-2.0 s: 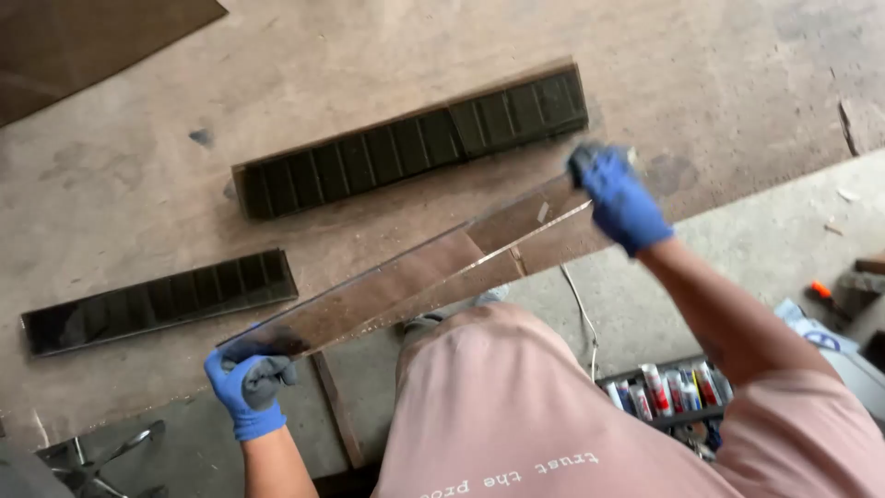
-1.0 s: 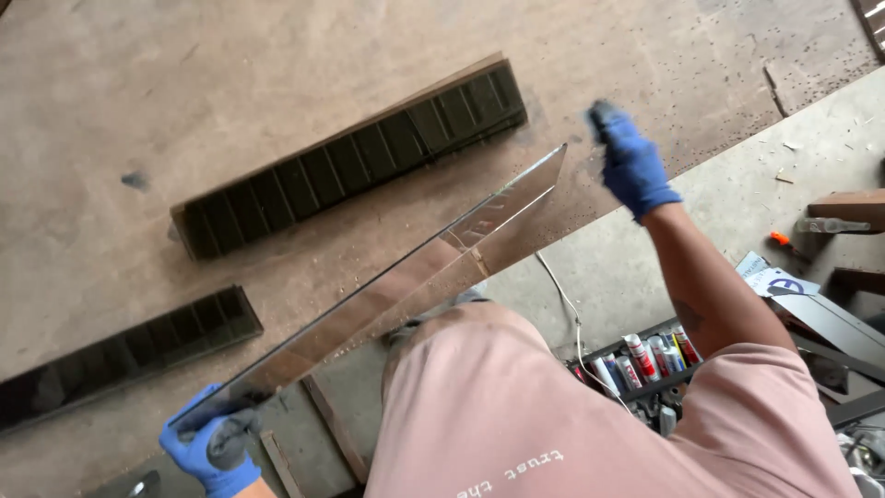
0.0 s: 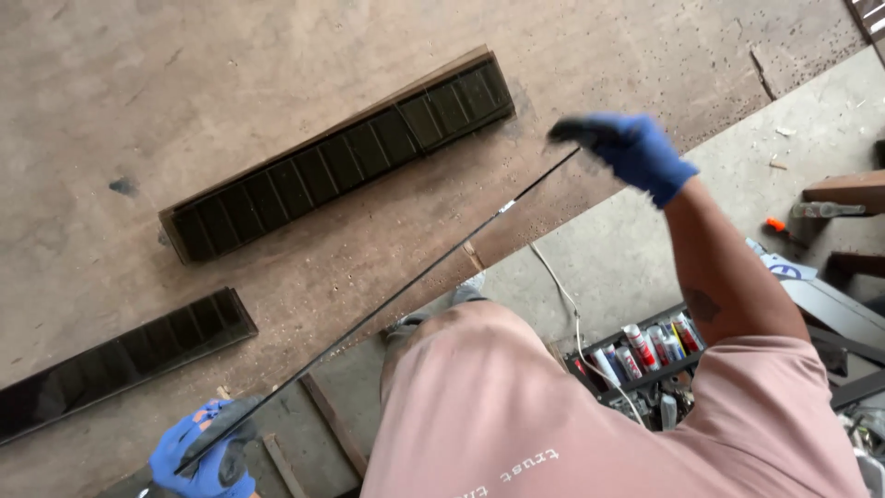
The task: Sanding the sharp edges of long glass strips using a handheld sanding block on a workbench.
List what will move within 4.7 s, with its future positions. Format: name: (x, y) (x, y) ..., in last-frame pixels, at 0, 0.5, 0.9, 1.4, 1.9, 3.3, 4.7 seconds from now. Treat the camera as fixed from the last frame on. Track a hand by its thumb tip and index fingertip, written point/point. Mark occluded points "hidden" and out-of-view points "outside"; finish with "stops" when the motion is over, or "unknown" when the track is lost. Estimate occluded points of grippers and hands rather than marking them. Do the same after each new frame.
long tinted glass strip: (387, 302) (388, 308) (396, 305) (371, 333) (342, 359) (362, 350) (418, 285)
dark sanding block: (578, 133) (563, 168) (513, 214) (410, 299) (309, 372) (204, 442) (638, 171)
left hand: (214, 437)/(215, 437) (213, 429)/(220, 426) (258, 398)/(249, 381) (245, 407)/(221, 378) (244, 406)/(204, 375) (263, 392)/(257, 406) (227, 376)/(241, 414)
right hand: (581, 141)/(561, 124) (593, 185)/(543, 168) (509, 237)/(482, 214) (406, 334)/(384, 304) (300, 395)/(274, 381) (214, 466)/(182, 462) (656, 206)/(629, 160)

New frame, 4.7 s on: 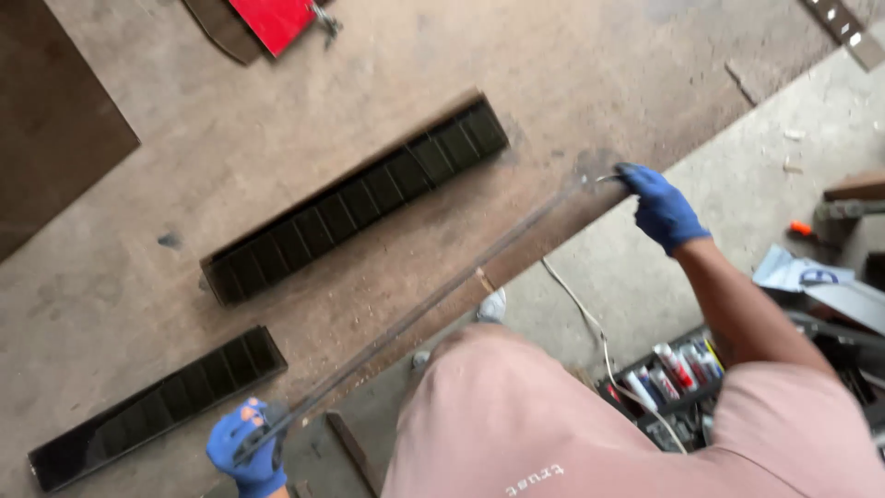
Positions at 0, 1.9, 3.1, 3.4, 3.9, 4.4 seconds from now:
long tinted glass strip: (429, 302) (304, 386) (198, 421) (152, 405) (118, 416) (142, 407)
dark sanding block: (629, 177) (628, 201) (464, 238) stops
left hand: (255, 397)/(269, 433) outside/(211, 462) outside/(44, 495) (6, 454)/(18, 460) outside (100, 433)/(84, 411)
right hand: (651, 208)/(618, 167) (652, 205)/(612, 192) (296, 317)/(305, 320) (237, 354)/(257, 353) (205, 354)/(245, 351) (216, 398)/(186, 362)

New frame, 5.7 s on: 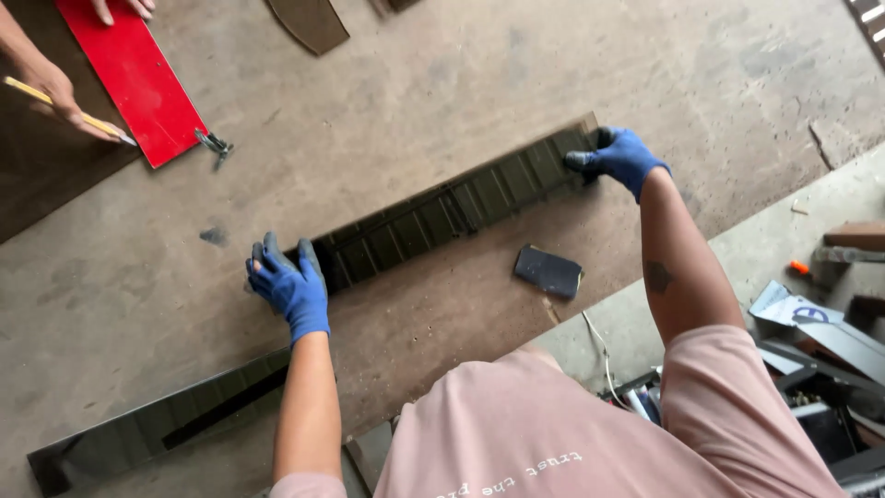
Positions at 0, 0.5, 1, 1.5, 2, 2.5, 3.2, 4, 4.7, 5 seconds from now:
long tinted glass strip: (436, 214) (446, 203) (480, 199) (511, 232) (550, 284) (535, 242) (549, 241) (554, 241) (577, 249) (580, 235)
dark sanding block: (548, 271) (548, 271) (548, 271) (548, 271) (548, 271) (549, 265) (572, 281) (596, 325) (453, 352) (444, 345)
left hand: (300, 239)/(268, 231) (306, 294)/(286, 282) (309, 301)/(309, 290) (258, 354)/(301, 315) (351, 404)/(370, 349) (428, 412)/(437, 331) (447, 382)/(453, 322) (438, 347)/(446, 355) (462, 379)/(466, 371) (452, 349)/(458, 341)
right hand: (566, 153)/(578, 148) (596, 136)/(596, 134) (638, 105)/(622, 152) (680, 170)/(693, 160) (755, 175)/(742, 201) (563, 283)/(594, 240) (558, 306)/(595, 263) (598, 321)/(604, 307) (470, 359)/(446, 346) (466, 364)/(441, 346)

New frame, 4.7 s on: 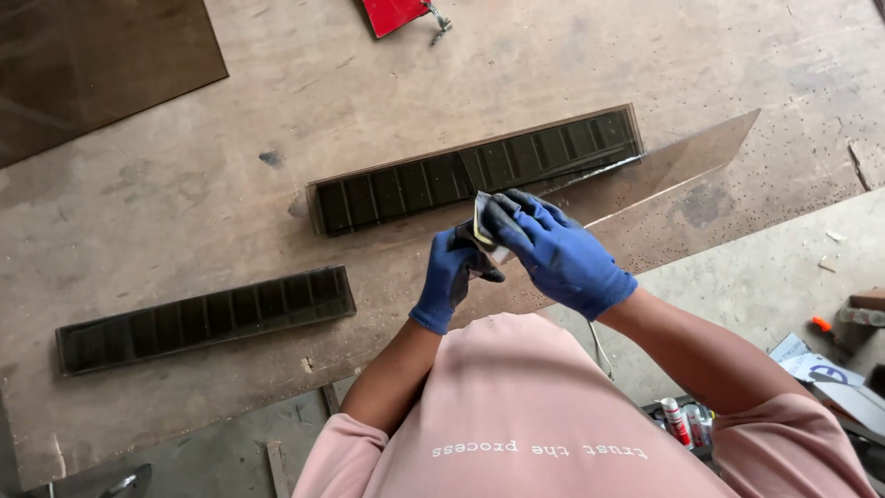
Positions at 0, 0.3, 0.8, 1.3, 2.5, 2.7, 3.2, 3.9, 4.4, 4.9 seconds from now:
long tinted glass strip: (615, 187) (613, 185) (599, 194) (611, 191) (634, 165) (641, 164) (598, 185) (580, 195) (569, 199) (588, 196)
dark sanding block: (498, 225) (492, 219) (498, 228) (515, 221) (553, 187) (715, 131) (715, 130) (768, 115) (834, 87) (803, 95)
left hand: (499, 262)/(503, 257) (487, 254)/(493, 249) (488, 257)/(494, 258) (493, 255)/(504, 249) (506, 249)/(517, 245) (520, 252)/(528, 222) (481, 244)/(484, 214) (443, 236)/(451, 220) (434, 248)/(433, 247) (464, 244)/(454, 249)
right hand: (510, 238)/(493, 217) (505, 245)/(487, 220) (493, 240)/(482, 203) (508, 249)/(486, 208) (549, 216)/(527, 190) (692, 159)/(675, 121) (740, 148)/(708, 115) (774, 147)/(749, 100) (831, 126)/(832, 70) (824, 135)/(792, 93)

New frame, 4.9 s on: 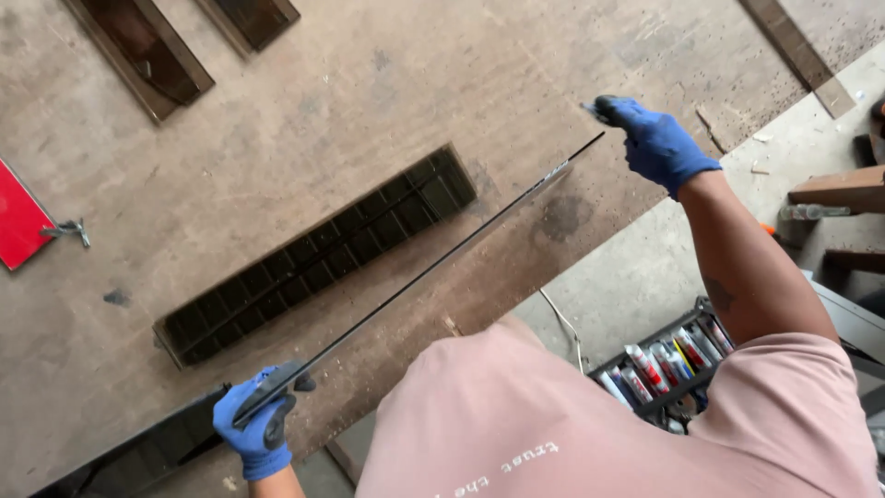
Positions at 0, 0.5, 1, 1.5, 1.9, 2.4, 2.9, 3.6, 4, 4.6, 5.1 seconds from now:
long tinted glass strip: (422, 277) (435, 298) (437, 311) (438, 311) (437, 315) (427, 329) (374, 388) (360, 413) (360, 407) (422, 329) (440, 303)
dark sanding block: (606, 111) (651, 130) (646, 140) (629, 165) (596, 180) (531, 236) (367, 390) (322, 444) (399, 372) (447, 317) (589, 201)
left hand: (289, 390)/(277, 402) (289, 407)/(283, 418) (293, 425)/(291, 413) (308, 428)/(301, 412) (309, 435)/(301, 421) (301, 435)/(310, 419) (278, 446)/(270, 423) (276, 443)/(259, 389) (269, 447)/(262, 417) (301, 413)/(300, 400) (307, 412)/(306, 402)
right hand: (640, 147)/(593, 113) (650, 153)/(629, 127) (641, 155)/(618, 129) (632, 195)/(615, 147) (623, 204)/(580, 175) (539, 258)/(505, 230) (377, 412)/(322, 396) (330, 453)/(283, 435) (398, 388)/(356, 367) (445, 328)/(425, 313) (586, 236)/(541, 208)

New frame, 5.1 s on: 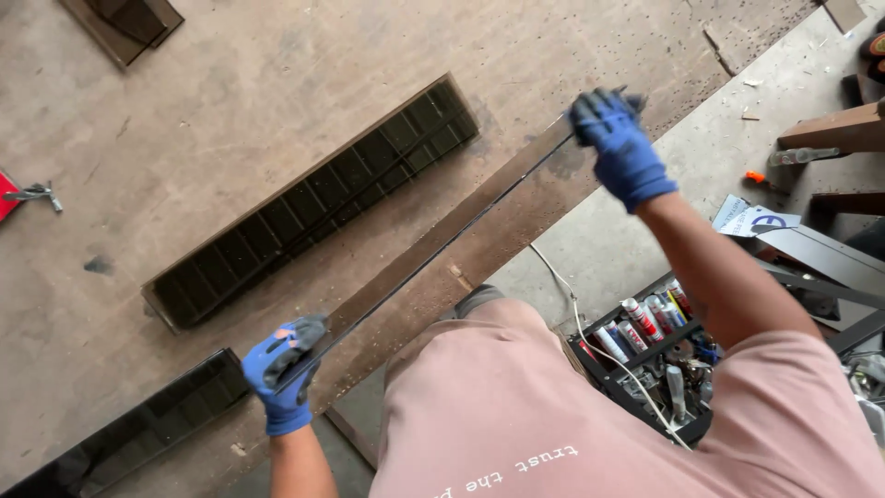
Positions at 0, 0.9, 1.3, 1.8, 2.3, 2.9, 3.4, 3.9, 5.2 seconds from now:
long tinted glass strip: (449, 231) (446, 227) (445, 221) (440, 221) (431, 232) (379, 311) (380, 298) (389, 283) (441, 285)
dark sanding block: (603, 113) (667, 79) (640, 74) (571, 129) (405, 279) (325, 362) (515, 186) (425, 344) (460, 350)
left hand: (317, 347)/(315, 338) (285, 322)/(295, 322) (280, 325)/(293, 325) (288, 327)/(292, 325) (297, 322)/(258, 295) (287, 359)/(264, 322) (292, 367)/(281, 330) (301, 395)/(308, 397) (358, 405)/(370, 391)
right hand: (599, 154)/(551, 126) (685, 103)/(657, 53) (663, 102)/(631, 55) (565, 169)/(528, 137) (415, 312)/(368, 291) (332, 390)/(280, 374) (532, 219)/(488, 190) (437, 346)/(400, 288) (464, 348)/(432, 318)

